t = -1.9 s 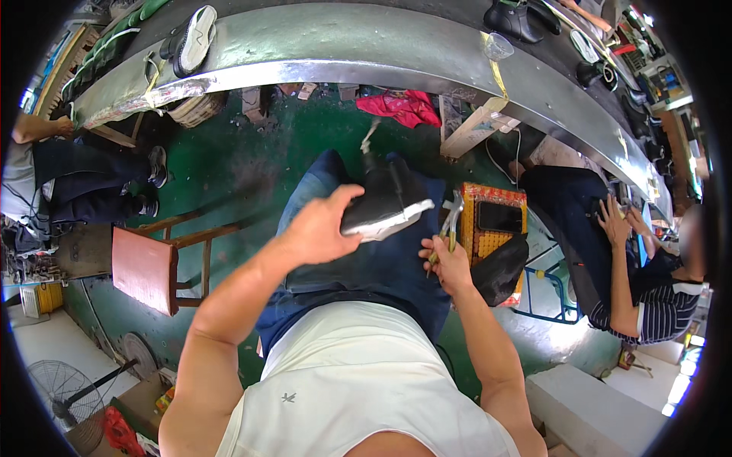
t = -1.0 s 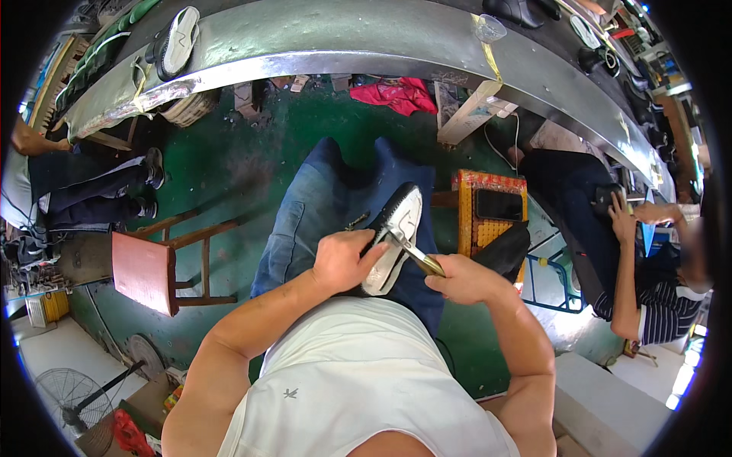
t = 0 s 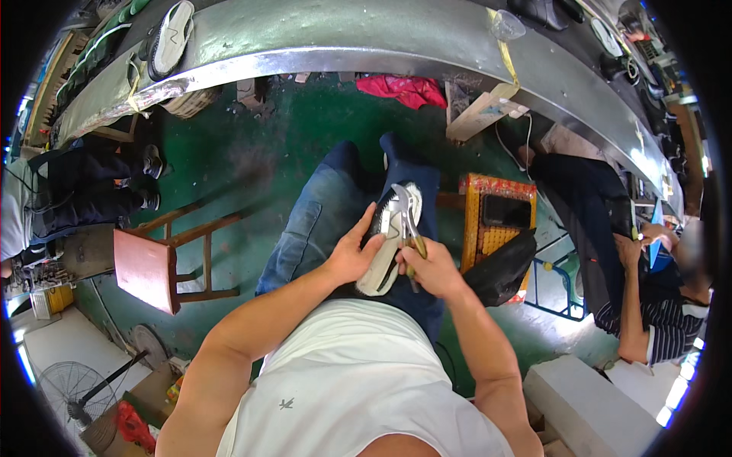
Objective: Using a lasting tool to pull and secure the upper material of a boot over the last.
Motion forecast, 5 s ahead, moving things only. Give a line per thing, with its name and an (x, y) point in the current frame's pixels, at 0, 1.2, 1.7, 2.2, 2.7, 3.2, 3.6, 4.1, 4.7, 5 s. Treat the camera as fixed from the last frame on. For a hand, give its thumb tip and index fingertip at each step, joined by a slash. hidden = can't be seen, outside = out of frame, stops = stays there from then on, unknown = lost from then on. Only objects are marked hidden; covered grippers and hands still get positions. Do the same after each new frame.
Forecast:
black boot on a green last with cord: (388, 239) (389, 239) (390, 239) (380, 209) (369, 233) (375, 236) (372, 240) (380, 226) stops
metal lasting pliers with yellowish handles: (409, 226) (413, 211) (412, 245) (432, 249) (424, 204) (384, 255) (386, 255) (394, 264) (397, 231) (411, 240)
left hand: (381, 238)/(371, 205) (380, 244)/(376, 206) (376, 270)/(368, 214) (335, 173)/(377, 170) (376, 264)/(349, 222) (380, 277)/(346, 228) (364, 257)/(355, 230) (355, 224)/(354, 212) (364, 231)/(356, 207) (373, 245)/(375, 216)
right hand: (406, 252)/(404, 258) (415, 232)/(419, 246) (417, 259)/(421, 264) (437, 250)/(416, 259) (418, 215)/(414, 221) (421, 266)/(413, 241) (411, 275)/(419, 265) (407, 283)/(411, 270) (416, 240)/(416, 225) (422, 255)/(423, 246)

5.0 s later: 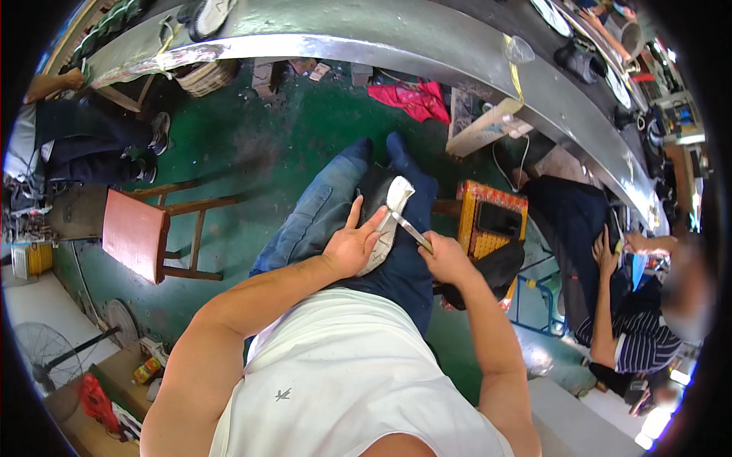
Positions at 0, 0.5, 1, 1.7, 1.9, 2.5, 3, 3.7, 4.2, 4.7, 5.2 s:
black boot on a green last with cord: (381, 217) (379, 219) (381, 220) (384, 199) (385, 209) (367, 198) (373, 68) (361, 2) outside outside (358, 0)
metal lasting pliers with yellowish handles: (412, 231) (408, 204) (405, 234) (425, 202) (433, 205) (430, 159) (492, 88) (556, 102) stops
left hand: (374, 233)/(380, 205) (380, 234)/(390, 206) (381, 237)/(356, 203) (365, 239)/(356, 172) (362, 239)/(357, 174) (373, 283)/(324, 185) (361, 76)/(360, 62) (360, 23)/(329, 11) (389, 40)/(337, 5) (386, 40)/(336, 0) (382, 40)/(334, 1)
right hand: (419, 250)/(420, 242) (411, 217)/(421, 225) (411, 251)/(419, 258) (409, 214)/(397, 211) (413, 216)/(401, 214) (385, 189)/(398, 168) (473, 102)/(478, 105) (447, 39)/(450, 19) (417, 1)/outside outside outside

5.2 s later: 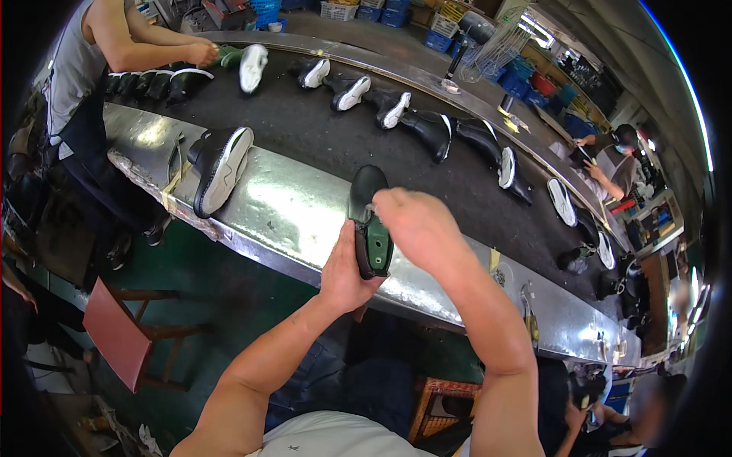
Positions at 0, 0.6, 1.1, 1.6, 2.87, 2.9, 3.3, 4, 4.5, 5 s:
black boot on a green last with cord: (369, 223) (379, 215) (375, 211) (376, 221) (380, 190) (385, 184) (403, 149) (386, 160) stops
metal lasting pliers with yellowish handles: (530, 313) (530, 313) (530, 313) (525, 309) (490, 204) (497, 204) (518, 194) (560, 264) (365, 430) (374, 431)
black boot on a last with white insole: (512, 176) (512, 176) (512, 176) (512, 176) (512, 176) (512, 176) (512, 176) (543, 216) (327, 418) (319, 395)
left hand: (382, 275)/(346, 220) (379, 263)/(357, 210) (372, 250)/(353, 203) (375, 257)/(358, 216) (372, 213)/(356, 187) (371, 198)/(359, 179) (368, 156)/(367, 138) (354, 264)/(354, 212) (300, 428)/(294, 400) (352, 381)/(355, 358)
right hand: (392, 212)/(394, 203) (371, 203)/(380, 185) (394, 165)/(395, 158) (522, 327)/(532, 323) (480, 214)/(477, 217) (487, 207)/(482, 212) (514, 191)/(509, 193) (548, 270)/(542, 268) (363, 443)/(358, 439) (365, 445)/(361, 442)

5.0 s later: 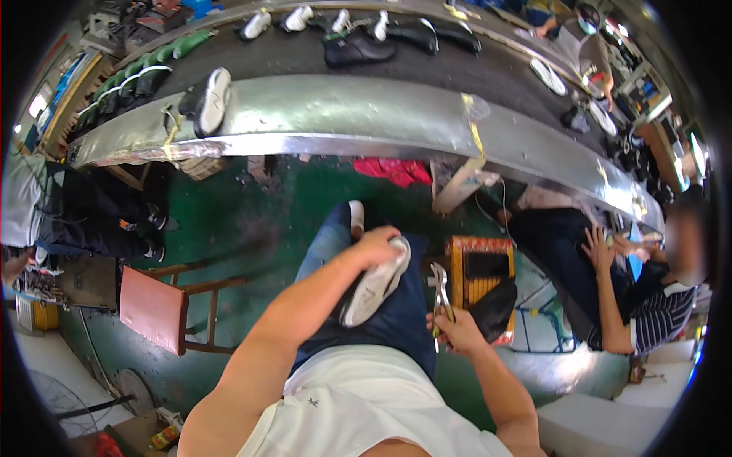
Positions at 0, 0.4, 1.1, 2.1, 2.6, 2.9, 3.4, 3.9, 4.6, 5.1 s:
metal lasting pliers with yellowish handles: (440, 298) (396, 297) (387, 288) (387, 270) (401, 279) (406, 304) (383, 295) (385, 282) (390, 266) (398, 280)
black boot on a last with white insole: (375, 282) (363, 289) (358, 289) (365, 289) (374, 289) (376, 286) (375, 285) (375, 280) stops
left hand: (403, 256)/(399, 235) (364, 258)/(367, 238) (359, 260)/(361, 240) (370, 259)/(372, 242) (356, 302)/(362, 270) (366, 313)/(355, 277) (359, 280)/(367, 276) (352, 271)/(355, 268) (376, 293)/(377, 263) (368, 318)/(352, 279)
right hand: (436, 319)/(431, 319) (399, 325)/(397, 320) (384, 306)/(378, 308) (391, 286)/(397, 293) (390, 305)/(396, 297) (415, 327)/(416, 315) (402, 316)/(408, 308) (402, 301)/(404, 287) (397, 278)/(406, 280) (406, 300)/(411, 306)

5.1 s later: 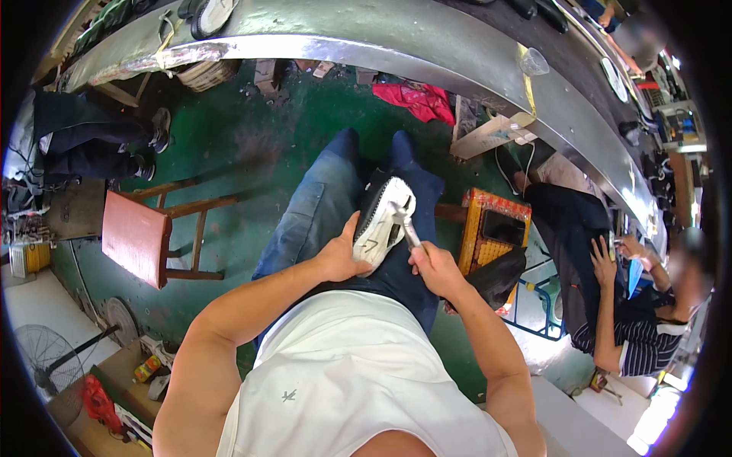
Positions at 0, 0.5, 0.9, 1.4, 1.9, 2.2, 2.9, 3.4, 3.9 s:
metal lasting pliers with yellowish handles: (408, 230) (450, 252) (430, 257) (419, 247) (409, 242) (423, 243) (436, 228) (413, 221) (415, 249)
black boot on a last with white insole: (382, 223) (395, 210) (394, 228) (392, 228) (391, 224) (397, 225) (397, 220) (397, 225) (398, 219)
left hand: (367, 265)/(353, 216) (412, 198)/(415, 122) (379, 196)/(385, 200) (373, 214)/(372, 202) (384, 218)/(372, 201) (401, 226)/(380, 192) (396, 221)/(401, 191) (393, 232)/(371, 189) (392, 238)/(372, 200)
right hand: (413, 253)/(416, 258) (440, 269)/(436, 267) (429, 284)/(426, 277) (432, 266)/(430, 251) (413, 262)/(417, 256) (427, 262)/(428, 256) (432, 241)/(428, 249) (418, 235)/(425, 239) (417, 262)/(420, 271)

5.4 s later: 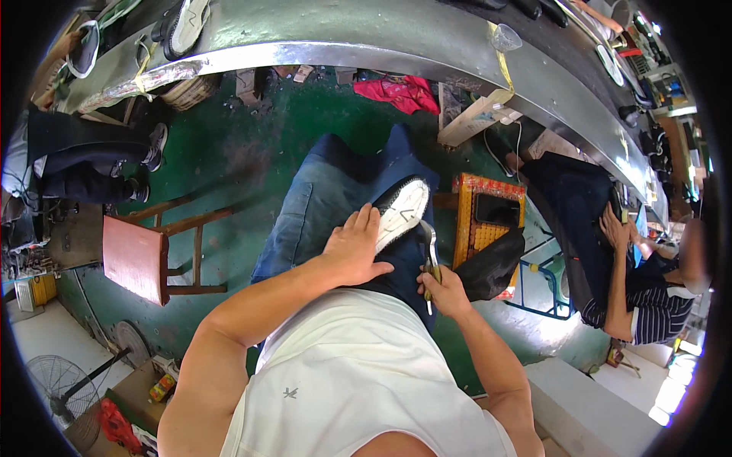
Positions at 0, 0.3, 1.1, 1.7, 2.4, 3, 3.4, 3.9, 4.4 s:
metal lasting pliers with yellowish handles: (431, 260) (419, 266) (391, 262) (394, 243) (410, 246) (408, 250) (423, 254) (421, 240) (405, 251)
left hand: (385, 266)/(371, 210) (361, 240)/(358, 221) (364, 264)/(361, 216) (372, 245)/(364, 215) (374, 248)/(369, 217) (376, 251)/(372, 201) (391, 255)/(384, 202) (390, 246)/(374, 200) (383, 257)/(374, 202)
right hand: (423, 276)/(421, 276) (421, 288)/(420, 285) (399, 285)/(399, 282) (407, 263)/(409, 253) (430, 270)/(437, 262) (425, 257)/(421, 243) (434, 267)/(434, 257) (423, 252)/(427, 249) (411, 264)/(422, 263)

